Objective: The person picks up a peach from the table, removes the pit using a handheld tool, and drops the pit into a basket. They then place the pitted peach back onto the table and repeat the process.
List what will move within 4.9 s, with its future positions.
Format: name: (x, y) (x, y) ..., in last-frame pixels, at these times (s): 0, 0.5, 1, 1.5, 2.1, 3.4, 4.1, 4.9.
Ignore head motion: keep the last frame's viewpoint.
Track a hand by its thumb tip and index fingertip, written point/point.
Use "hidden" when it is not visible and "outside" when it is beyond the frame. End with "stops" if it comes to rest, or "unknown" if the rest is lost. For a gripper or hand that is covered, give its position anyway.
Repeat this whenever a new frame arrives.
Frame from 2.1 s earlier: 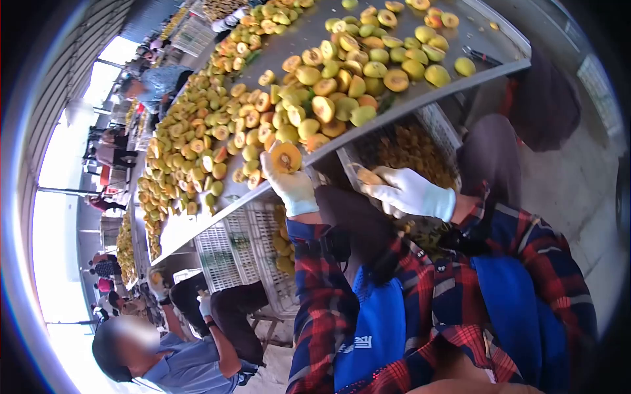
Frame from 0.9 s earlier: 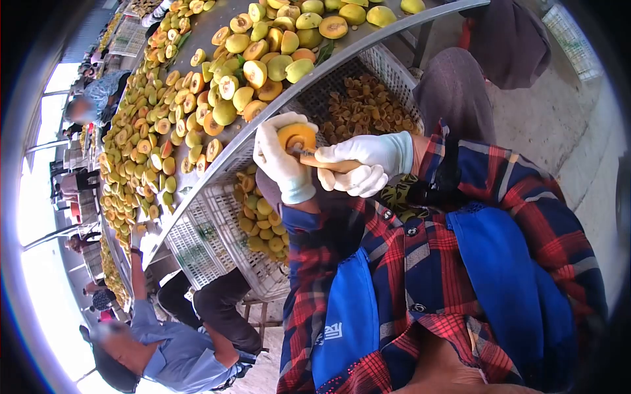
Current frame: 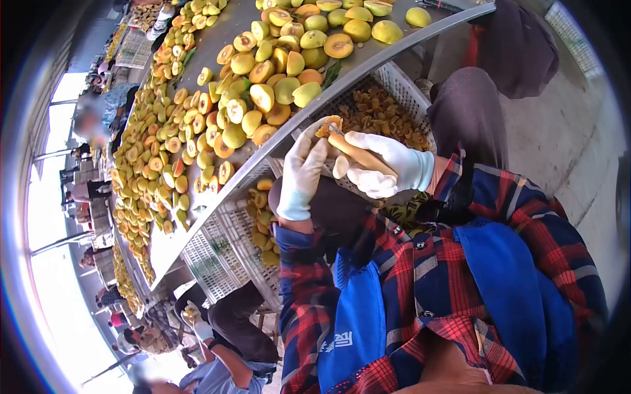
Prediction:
wooden-handled pitting tool: (347, 147) (361, 133) (334, 164) (307, 173) (310, 178) (322, 180) (348, 147) (312, 155)
yellow peach half: (224, 147) (227, 152) (232, 158) (282, 172) (287, 174) (305, 158) hidden hidden
yellow peach half: (263, 134) (263, 134) (263, 134) (263, 134) (263, 134) (263, 134) (262, 132) (280, 151)
peach pit with flesh: hidden hidden (231, 157) (286, 171) (290, 175) (306, 171) hidden hidden
left hand: (321, 143)/(325, 126) (239, 139)/(224, 123) (208, 163)/(228, 141) (252, 182)/(270, 148) (256, 174)/(276, 154) (271, 159)/(302, 139) (272, 129)/(251, 134) (255, 155)/(271, 134)
right hand: (351, 136)/(338, 178) (359, 122)/(347, 153) (342, 181)/(342, 163) (311, 187)/(325, 184) (314, 191)/(326, 185) (325, 187)/(339, 207) (343, 136)/(338, 170) (317, 170)/(326, 169)

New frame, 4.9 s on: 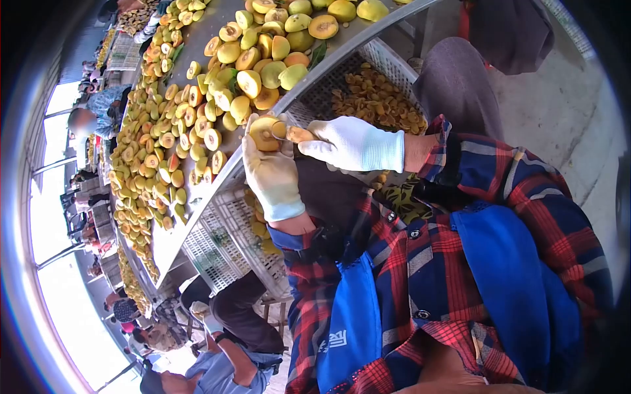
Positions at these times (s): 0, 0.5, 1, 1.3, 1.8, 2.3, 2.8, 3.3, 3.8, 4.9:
wooden-handled pitting tool: (299, 135) (299, 152) (299, 148) (309, 144) (314, 146) (312, 148) (331, 153) (329, 152) (334, 124) (293, 129)
yellow peach half: (266, 133) (273, 148) (280, 147) (288, 143) (292, 150) (295, 142) (306, 132) (300, 127) (243, 206) hidden
yellow peach half: (218, 162) (218, 162) (218, 162) (218, 162) (218, 162) (218, 162) (218, 162) (218, 162) (218, 162) (274, 131)
left hand: (241, 139)/(257, 117) (244, 147)/(264, 127) (256, 152)/(264, 132) (253, 155)/(279, 122) (265, 150)/(281, 130) (267, 144)/(283, 136) (277, 127)/(293, 122) (260, 123)/(290, 113) (216, 198)/(228, 190) (240, 136)/(260, 115)
right hand: (303, 149)/(314, 149) (303, 164)/(320, 169) (304, 159)/(321, 188) (312, 153)/(329, 173) (323, 158)/(338, 148) (319, 159)/(327, 151) (319, 141)/(341, 173) (320, 138)/(344, 171) (331, 109)/(317, 142) (300, 137)/(309, 140)

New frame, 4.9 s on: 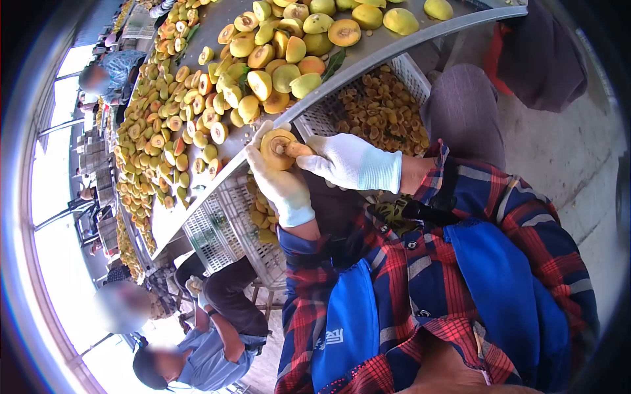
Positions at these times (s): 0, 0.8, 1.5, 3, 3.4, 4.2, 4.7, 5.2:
wooden-handled pitting tool: (298, 150) (323, 176) (336, 136) (309, 139) (311, 144) (331, 165) (316, 164) (337, 140)
yellow peach half: (278, 149) (297, 160) hidden hidden hidden hidden hidden hidden
yellow peach half: (249, 108) (249, 108) (249, 108) (286, 136) (290, 138) (300, 147) (293, 141) hidden
peach pit with flesh: hidden hidden hidden (292, 133) (294, 139) (304, 151) (300, 155) (327, 119)
left hand: (244, 151)/(266, 127) (268, 144)/(294, 139) (249, 123)/(230, 119) (257, 132)/(284, 118) (258, 133)/(284, 117) (276, 136)/(294, 127) (255, 140)/(288, 121) (216, 171)/(221, 168)
right hand: (303, 162)/(313, 161) (315, 167)/(333, 203) (336, 119)/(317, 155) (311, 147)/(326, 173) (316, 159)/(327, 150) (318, 156)/(336, 191) (319, 180)/(324, 174) (339, 126)/(327, 160)

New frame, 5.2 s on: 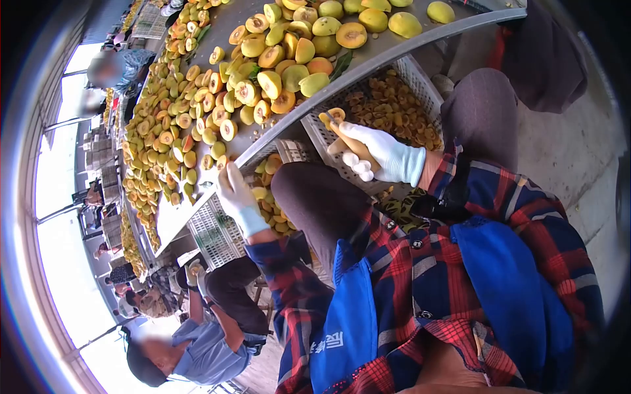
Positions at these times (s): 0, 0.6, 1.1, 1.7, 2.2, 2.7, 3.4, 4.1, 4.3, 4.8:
wooden-handled pitting tool: (344, 136) (348, 120) (337, 150) (343, 108) (313, 133) (318, 138) (320, 137) (322, 158) (326, 163) (342, 147)
orange-fleshed peach half: (261, 112) (261, 112) (261, 112) (262, 108) (269, 126) (299, 129) (307, 128) (304, 136) (303, 139) (263, 148)
peach pit with flesh: (334, 115) (335, 97) hidden hidden hidden hidden hidden hidden hidden hidden
peach pit with flesh: hidden hidden hidden hidden (270, 128) (301, 131) (308, 129) (305, 148) (307, 155) (326, 144)
left hand: (225, 164)/(229, 162) (320, 105)/(323, 98) (322, 123)/(323, 112) (269, 107)/(260, 109) (244, 127)/(266, 107) (285, 125)/(288, 113) (275, 122)/(304, 111) (266, 131)/(299, 117) (266, 134)/(297, 119) (223, 156)/(253, 128)
right hand: (346, 122)/(334, 155) (351, 108)/(344, 140) (338, 137)/(343, 178) (344, 112)/(339, 136) (319, 145)/(329, 144) (320, 146)/(321, 153) (327, 139)/(341, 169) (326, 159)/(337, 187) (329, 171)/(339, 179) (346, 159)/(356, 150)

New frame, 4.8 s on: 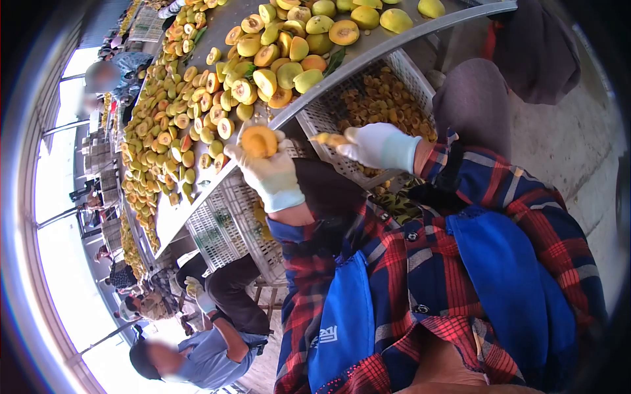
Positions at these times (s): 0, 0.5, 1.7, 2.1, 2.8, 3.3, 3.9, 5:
wooden-handled pitting tool: (336, 141) (344, 117) (314, 118) (317, 131) (320, 135) (317, 148) (334, 161) (375, 128)
large yellow peach half: (265, 84) (265, 84) (292, 114) (298, 127) (301, 128) (298, 131) (312, 138) (245, 187)
left hand: (220, 150)/(249, 123) (250, 107)/(235, 100) (256, 113)/(279, 97) (268, 115)/(286, 113) (265, 114)/(292, 110) (261, 122)/(288, 110) (273, 126)/(301, 114) (227, 161)/(224, 156)
right hand: (340, 152)/(351, 144) (343, 107)/(328, 136) (320, 130)/(326, 121) (322, 142)/(333, 157) (325, 136)/(336, 166) (318, 152)/(330, 174) (332, 152)/(340, 188) (378, 138)/(392, 130)

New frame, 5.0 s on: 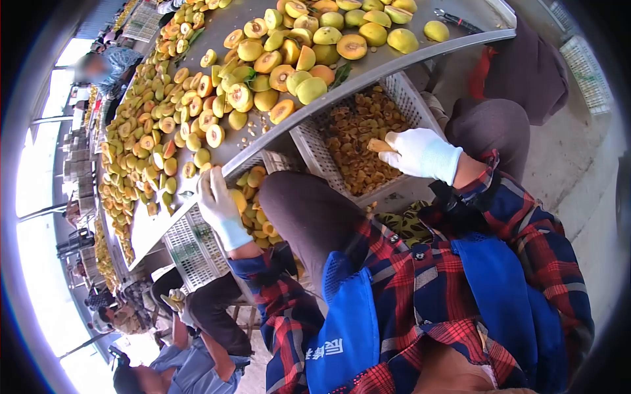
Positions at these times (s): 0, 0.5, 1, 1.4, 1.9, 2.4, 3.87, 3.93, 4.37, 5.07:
wooden-handled pitting tool: (380, 146) (363, 153) (326, 134) (332, 141) (337, 142) (346, 150) (359, 168) (358, 164) (348, 162) (318, 159)
yellow-green peach half: (240, 98) (243, 91) (297, 124) (315, 129) (319, 134) (328, 134) (253, 158) (232, 177) hidden hidden
orange-fleshed peach half: hidden hidden hidden hidden hidden hidden hidden hidden (210, 167) (295, 155)
left hand: (219, 171)/(215, 165) (253, 88)/(229, 96) (259, 116)/(290, 101) (278, 117)/(307, 109) (299, 116)/(316, 117) (304, 112)/(326, 116) (249, 147)/(245, 140) (218, 167)/(228, 163) (213, 161)/(202, 162) (255, 150)/(287, 134)
right hand: (383, 156)/(395, 149) (370, 164)/(379, 157) (330, 148)/(335, 150) (336, 152)/(337, 155) (343, 156)/(353, 149) (348, 147)/(356, 185) (373, 174)/(380, 172) (369, 171)/(377, 167) (355, 172)/(365, 164) (321, 172)/(330, 165)

